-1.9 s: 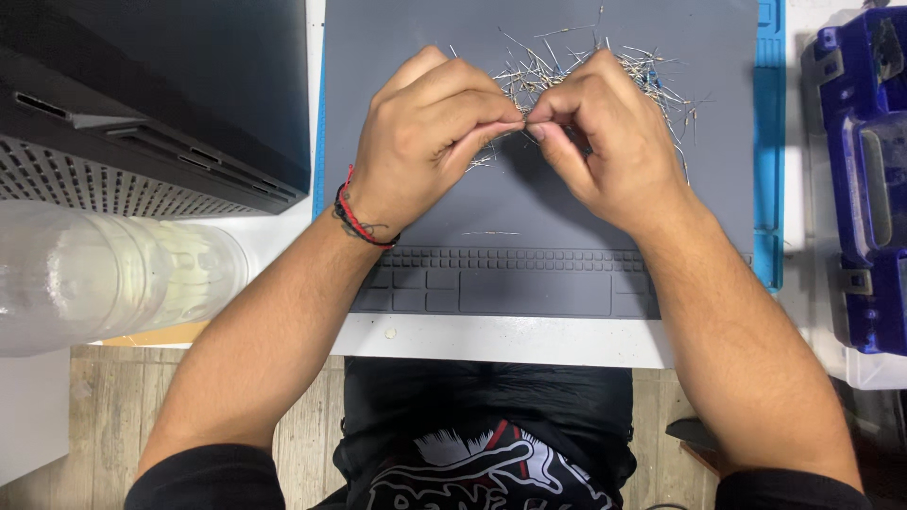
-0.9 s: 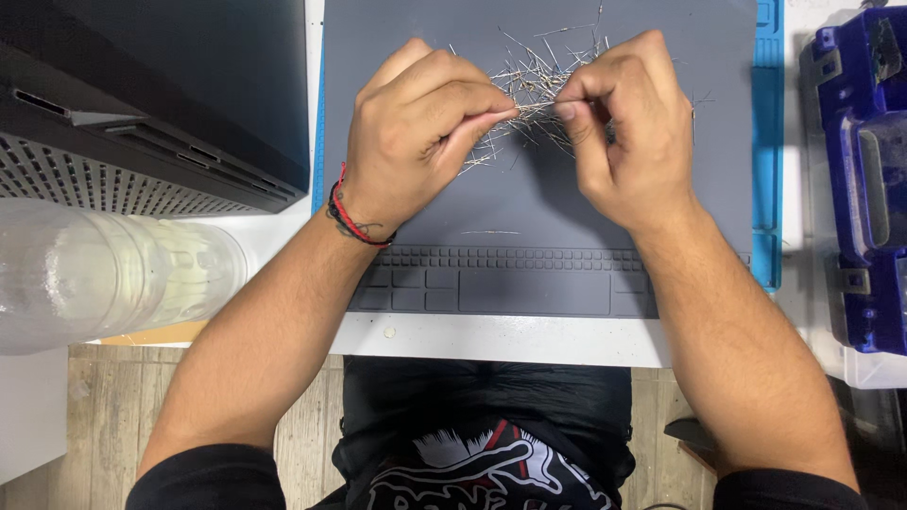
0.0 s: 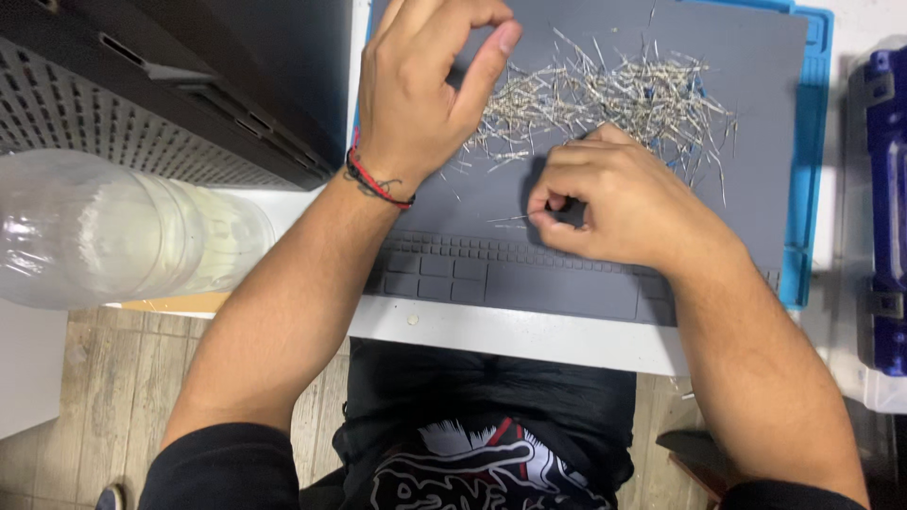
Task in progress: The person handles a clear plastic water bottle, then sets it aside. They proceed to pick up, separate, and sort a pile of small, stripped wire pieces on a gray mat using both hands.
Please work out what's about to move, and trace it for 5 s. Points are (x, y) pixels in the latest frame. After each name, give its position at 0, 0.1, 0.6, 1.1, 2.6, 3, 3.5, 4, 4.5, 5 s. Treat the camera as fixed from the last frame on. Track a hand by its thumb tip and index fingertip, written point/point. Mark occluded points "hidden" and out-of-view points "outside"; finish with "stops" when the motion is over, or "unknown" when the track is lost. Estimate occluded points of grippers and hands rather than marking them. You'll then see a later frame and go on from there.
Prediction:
thin silver wire piece: (522, 217) (524, 226) (516, 224) hidden hidden (466, 186) (510, 220) (521, 223) (531, 225) (531, 225)
left hand: (507, 36)/(501, 38) (511, 38)/(503, 41) (504, 30)/(497, 42) (489, 23)/(484, 14) (485, 23)/(472, 24) (487, 23)/(461, 36) (505, 48)/(491, 41) (466, 175)/(430, 177) (437, 163)/(425, 162) (476, 122)/(460, 120)
right hand: (544, 224)/(544, 228) (546, 233)/(543, 234) (528, 233)/(534, 232) (457, 217)/(471, 199) (457, 184)/(463, 170) (477, 189)/(489, 187) (516, 230)/(520, 222) (531, 226)/(538, 218) (566, 174)/(568, 174) (561, 174)/(562, 158)

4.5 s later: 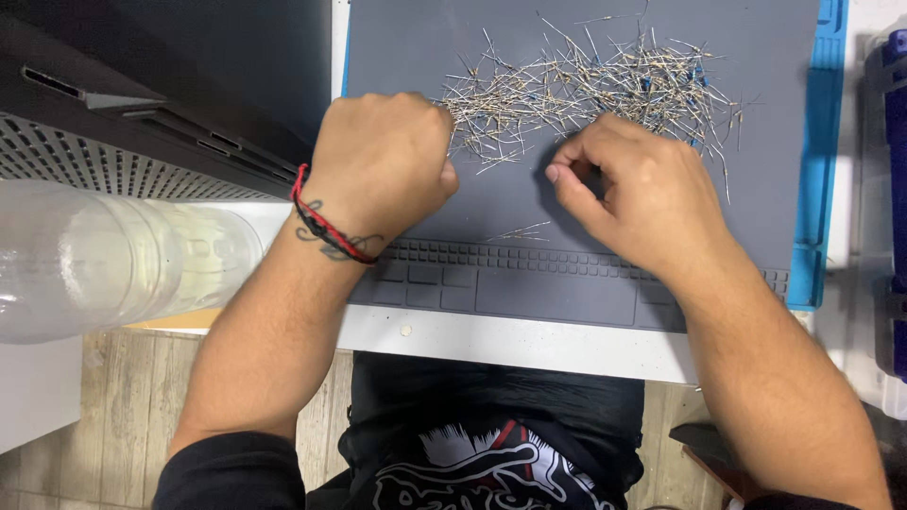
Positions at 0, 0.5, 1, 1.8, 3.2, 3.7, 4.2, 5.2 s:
thin silver wire piece: hidden hidden (569, 136) (576, 137) (569, 136) (509, 225) stops
left hand: (426, 166)/(414, 166) (463, 123)/(447, 122) (559, 145)/(544, 117) (567, 143)/(547, 147) (562, 138)/(552, 132) (497, 122)/(485, 121) (487, 157)/(477, 167) (534, 153)/(525, 142)
right hand: (559, 175)/(562, 174) (554, 175)/(555, 158) (573, 138)/(578, 129) (586, 135)/(587, 139) (576, 135)/(582, 136) (530, 228)/(524, 216) (558, 163)/(555, 164) (599, 118)/(596, 128)

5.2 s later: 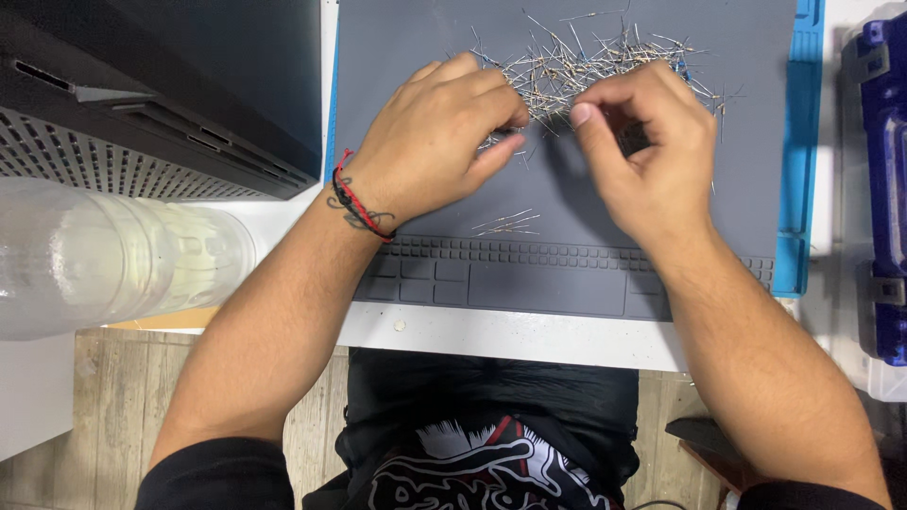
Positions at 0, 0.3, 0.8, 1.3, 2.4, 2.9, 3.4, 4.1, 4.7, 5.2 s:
thin silver wire piece: (570, 109) (569, 112) (561, 125) (565, 129) (566, 125) (568, 132) (565, 134) (559, 134) (546, 132) (549, 133)
left hand: (522, 147)/(513, 136) (559, 142)/(541, 94) (561, 135)/(546, 136) (559, 134)/(543, 141) (558, 139)/(562, 124) (559, 143)/(569, 129) (553, 143)/(570, 137) (555, 141)/(554, 143) (549, 142)/(545, 151) (553, 139)/(553, 151)
right hand: (584, 111)/(581, 121) (581, 110)/(582, 116) (572, 127)/(577, 129) (573, 128)/(579, 129) (572, 129)/(587, 134) (559, 136)/(588, 138) (558, 136)/(589, 139) (551, 138)/(581, 140) (553, 137)/(585, 141) (560, 133)/(590, 149)

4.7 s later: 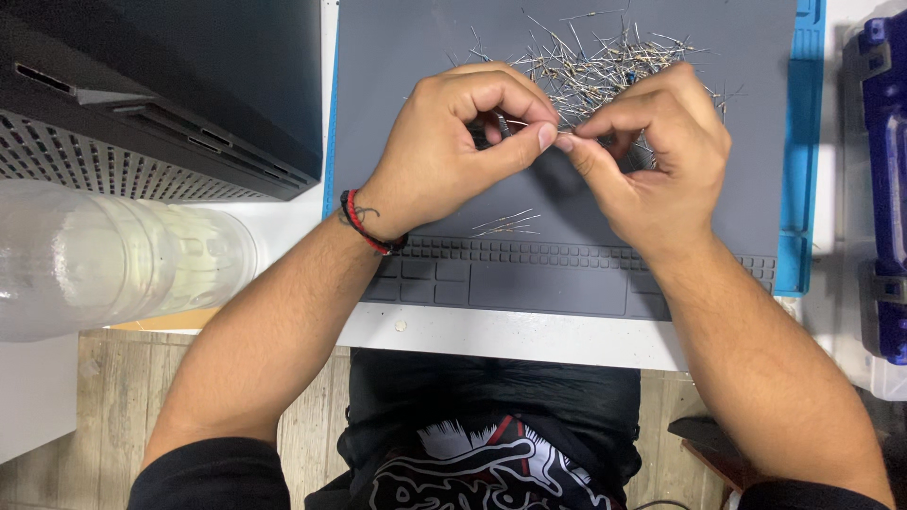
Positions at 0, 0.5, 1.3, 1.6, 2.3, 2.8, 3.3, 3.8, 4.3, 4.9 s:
thin silver wire piece: (548, 127) (551, 128) (564, 124) (607, 130) (506, 220) stops
left hand: (552, 138)/(548, 147) (556, 135)/(556, 146) (555, 136)/(559, 129) (508, 54)/(520, 52) (484, 158)/(468, 170) (489, 141)/(478, 149) (539, 148)/(529, 152) (533, 146)/(530, 153) (530, 148)/(522, 157) (533, 147)/(519, 146)
right hand: (555, 133)/(588, 137) (563, 129)/(592, 145) (571, 129)/(591, 133) (620, 135)/(652, 140) (503, 244)/(497, 214) (514, 205)/(516, 193) (538, 152)/(552, 144) (551, 139)/(560, 136) (545, 145)/(562, 143) (554, 142)/(562, 137)

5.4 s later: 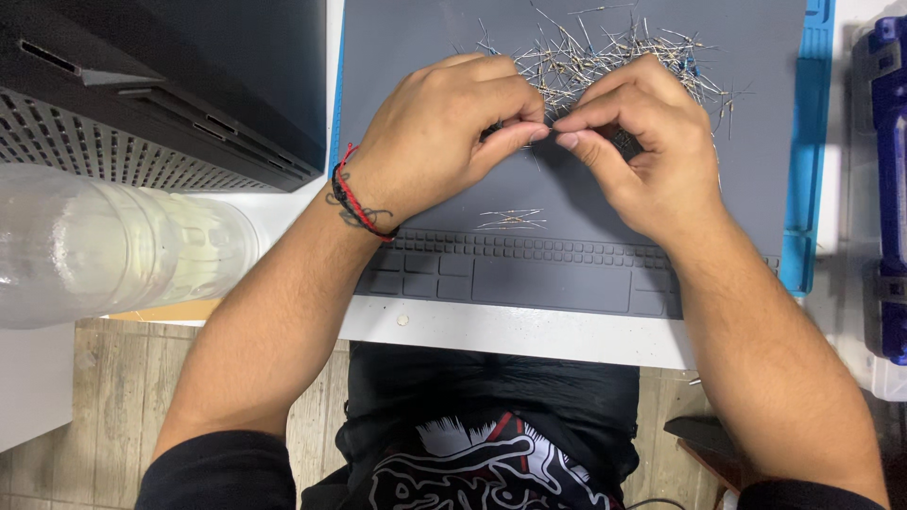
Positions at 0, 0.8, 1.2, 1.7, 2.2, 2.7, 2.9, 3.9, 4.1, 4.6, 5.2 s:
thin silver wire piece: (551, 130) (558, 115) (571, 118) (575, 113) (568, 114) (569, 113) (567, 114) (572, 123) (572, 123) (513, 206) hidden
left hand: (546, 134)/(527, 134) (559, 130)/(550, 121) (566, 127)/(562, 120) (570, 131)/(569, 114) (560, 118)/(563, 119) (558, 118)/(557, 125) (559, 118)/(552, 126) (566, 138)/(562, 135) (560, 132)/(559, 121) (489, 132)/(492, 130) (501, 146)/(482, 149)
right hand: (561, 133)/(562, 129) (538, 166)/(586, 112) (571, 126)/(593, 127) (580, 113)/(597, 120) (574, 120)/(580, 119) (575, 118)/(592, 112) (575, 121)/(584, 120) (578, 121)/(598, 129) (575, 120)/(597, 128) (528, 216)/(525, 206) (527, 195)/(524, 189)

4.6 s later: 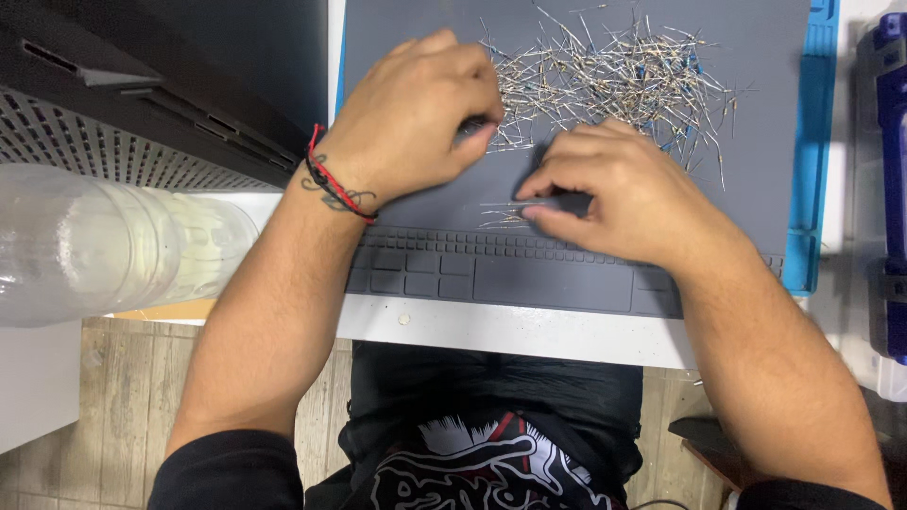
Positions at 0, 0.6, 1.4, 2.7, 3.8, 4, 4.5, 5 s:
thin silver wire piece: hidden hidden hidden hidden (553, 219) (576, 200) (538, 173) (541, 168)
left hand: (489, 130)/(492, 127) (501, 144)/(482, 146) (474, 129)/(480, 125) (473, 134)/(485, 130) (490, 217)/(477, 228) (496, 229)/(484, 233) (534, 203)/(520, 169) (529, 169)/(503, 167)
right hand: (529, 214)/(526, 204) (527, 193)/(524, 186) (538, 204)/(524, 211) (517, 226)/(513, 217) (583, 238)/(589, 236) (595, 223)/(600, 213) (561, 188)/(566, 182) (549, 186)/(559, 170)

